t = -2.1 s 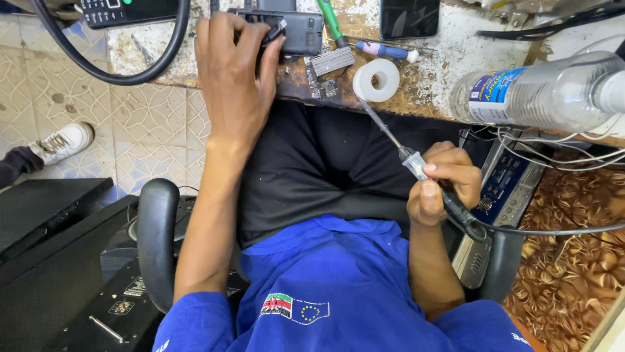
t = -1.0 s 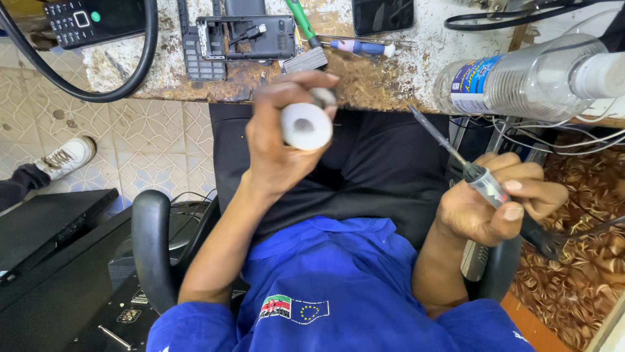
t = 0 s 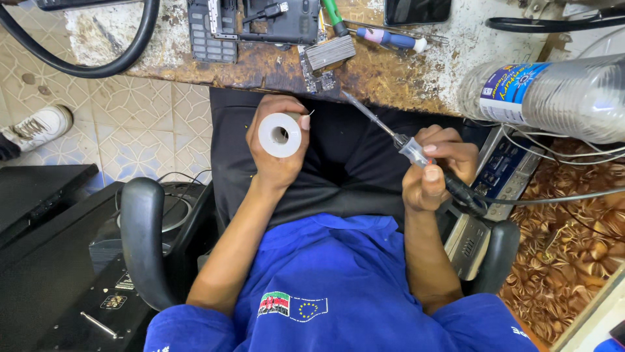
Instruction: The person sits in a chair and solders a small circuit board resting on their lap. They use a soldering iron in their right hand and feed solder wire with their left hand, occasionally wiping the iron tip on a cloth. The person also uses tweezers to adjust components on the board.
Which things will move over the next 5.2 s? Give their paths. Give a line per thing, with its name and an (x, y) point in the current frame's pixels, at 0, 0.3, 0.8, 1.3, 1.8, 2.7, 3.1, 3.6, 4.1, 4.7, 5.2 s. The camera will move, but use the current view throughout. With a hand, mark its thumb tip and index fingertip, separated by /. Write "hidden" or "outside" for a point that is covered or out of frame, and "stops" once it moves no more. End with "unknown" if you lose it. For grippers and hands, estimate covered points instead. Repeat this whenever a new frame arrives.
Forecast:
soldering iron with black handle: (413, 152) (411, 152) (406, 151) (395, 157) (412, 141) (410, 147) (402, 144) stops
white spool of solder wire: (279, 135) (288, 137) (313, 181) (328, 182) (310, 171) (297, 131) stops
left hand: (306, 114)/(300, 108) (313, 121)/(304, 105) (348, 173)/(346, 167) (363, 179)/(350, 174) (344, 154)/(341, 151) (313, 103)/(307, 108) stops
right hand: (430, 168)/(431, 155) (428, 170)/(429, 155) (381, 177)/(384, 171) (376, 171)/(375, 176) (388, 158)/(393, 159) (414, 169)/(427, 162) (408, 165)/(420, 160) (406, 160)/(417, 155) stops

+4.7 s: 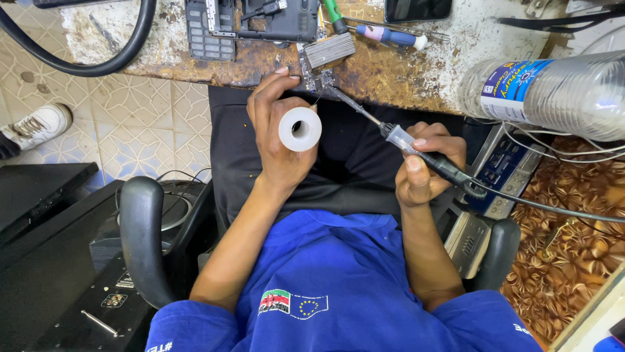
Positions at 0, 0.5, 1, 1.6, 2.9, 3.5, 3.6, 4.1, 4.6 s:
soldering iron with black handle: (400, 138) (399, 140) (399, 140) (398, 142) (451, 159) (441, 157) (425, 149) (409, 135) (408, 133)
white spool of solder wire: (300, 129) (299, 129) (299, 129) (288, 130) (282, 131) (290, 129) stops
right hand: (410, 155)/(420, 149) (409, 156)/(419, 150) (408, 157)/(418, 151) (407, 160)/(418, 154) (484, 167)/(494, 160) (449, 181)/(467, 167) (436, 169)/(453, 157) (423, 147)/(439, 143) (422, 144)/(437, 138)

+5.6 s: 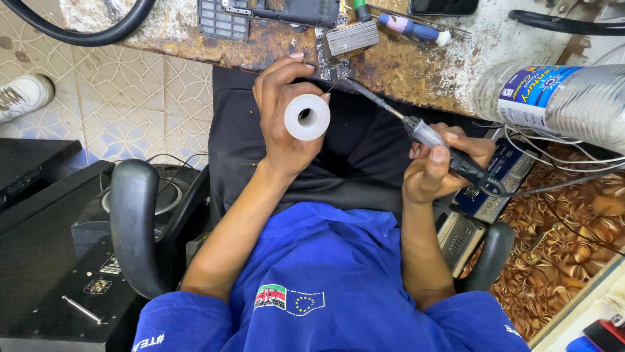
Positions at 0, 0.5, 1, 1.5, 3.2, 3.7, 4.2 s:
soldering iron with black handle: (426, 134) (463, 163) outside outside (329, 131) (353, 189) (559, 174)
white spool of solder wire: (307, 117) (166, 36) (167, 17) (161, 15) stops
left hand: (327, 93)/(320, 92) (203, 10)/outside (203, 54)/outside (417, 228)/(445, 173) (367, 187)/(383, 159) (394, 241)/(414, 197) (585, 223)/(616, 173)
right hand: (441, 147)/(454, 142) (483, 184)/(489, 175) outside (527, 228)/outside unknown

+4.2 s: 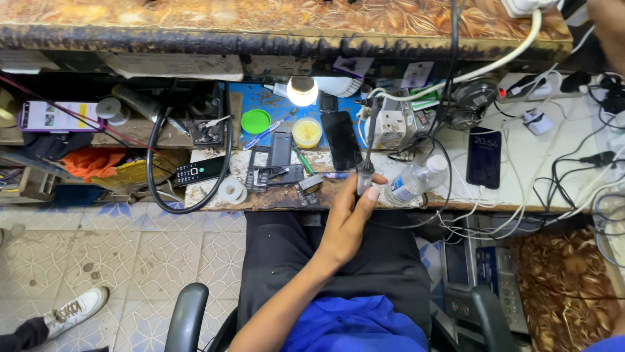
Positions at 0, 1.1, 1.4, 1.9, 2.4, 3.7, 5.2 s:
soldering iron with black handle: (364, 180) (393, 127) (391, 127) (392, 125) (393, 125) (391, 126) (386, 126)
long flat metal file: hidden (427, 91) (419, 89) (418, 99) (433, 75) (419, 52) (468, 48)
left hand: (375, 187)/(386, 177) (410, 124)/(401, 131) (402, 130)/(391, 141) (407, 130)/(393, 128) (406, 130)/(394, 134) (383, 128)/(403, 143) (380, 130)/(397, 142)
right hand: outside/(613, 23) (430, 182)/(442, 145) (415, 170)/(424, 130) (414, 182)/(421, 146) (419, 142)/(433, 99) (416, 115)/(427, 72) (462, 102)/(470, 44)

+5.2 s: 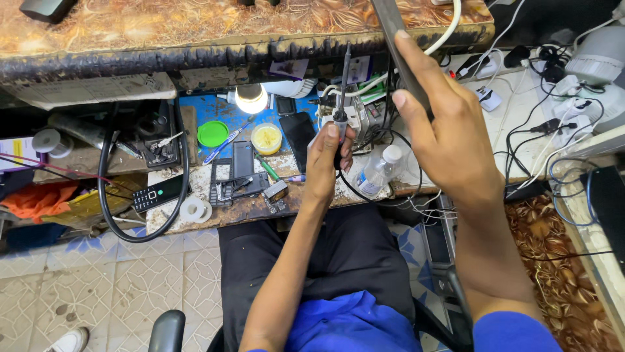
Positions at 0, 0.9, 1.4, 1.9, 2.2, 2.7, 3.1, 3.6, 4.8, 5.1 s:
soldering iron with black handle: (340, 123) (335, 162) (313, 194) (317, 198) (328, 203) (334, 226) (369, 210) (379, 223) (381, 228) (381, 229)
white spool of solder wire: (194, 210) (194, 210) (194, 210) (194, 210) (194, 210) (194, 210) (194, 210) (197, 212) (282, 231) (282, 231)
long flat metal file: (398, 39) (430, 76) hidden hidden hidden hidden hidden hidden hidden hidden
left hand: (334, 128)/(353, 137) (343, 162)/(332, 162) (324, 199)/(317, 211) (325, 200)/(330, 204) (337, 203)/(346, 211) (340, 229)/(341, 243) (261, 215)/(251, 210) (208, 205)/(188, 209) (299, 218)/(280, 217) (299, 218)/(280, 218)
right hand: (401, 93)/(400, 36) (440, 162)/(449, 113) unknown

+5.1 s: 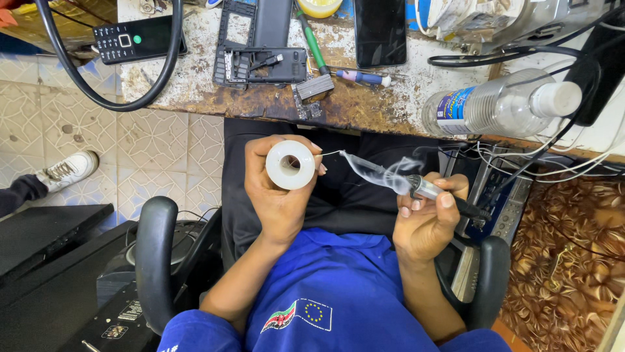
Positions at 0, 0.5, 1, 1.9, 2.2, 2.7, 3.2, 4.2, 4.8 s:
soldering iron with black handle: (426, 188) (419, 191) (414, 193) (424, 187) (550, 160) (605, 157) (404, 170) (376, 160) (376, 160)
white spool of solder wire: (290, 164) (284, 154) (295, 152) (269, 143) (228, 137) (245, 142) (281, 140) stops
left hand: (320, 154)/(291, 148) (313, 151)/(288, 138) (313, 152)/(296, 138) (296, 139)/(273, 127) (253, 130)/(229, 130) (265, 132)/(244, 134) (295, 124)/(282, 127) stops
right hand: (445, 195)/(443, 190) (431, 214)/(442, 200) (423, 222)/(432, 210) (431, 214)/(442, 201) (528, 204)/(574, 178) (555, 238)/(586, 181) (408, 181)/(422, 178) (380, 172)/(392, 168) (378, 174)/(388, 170)

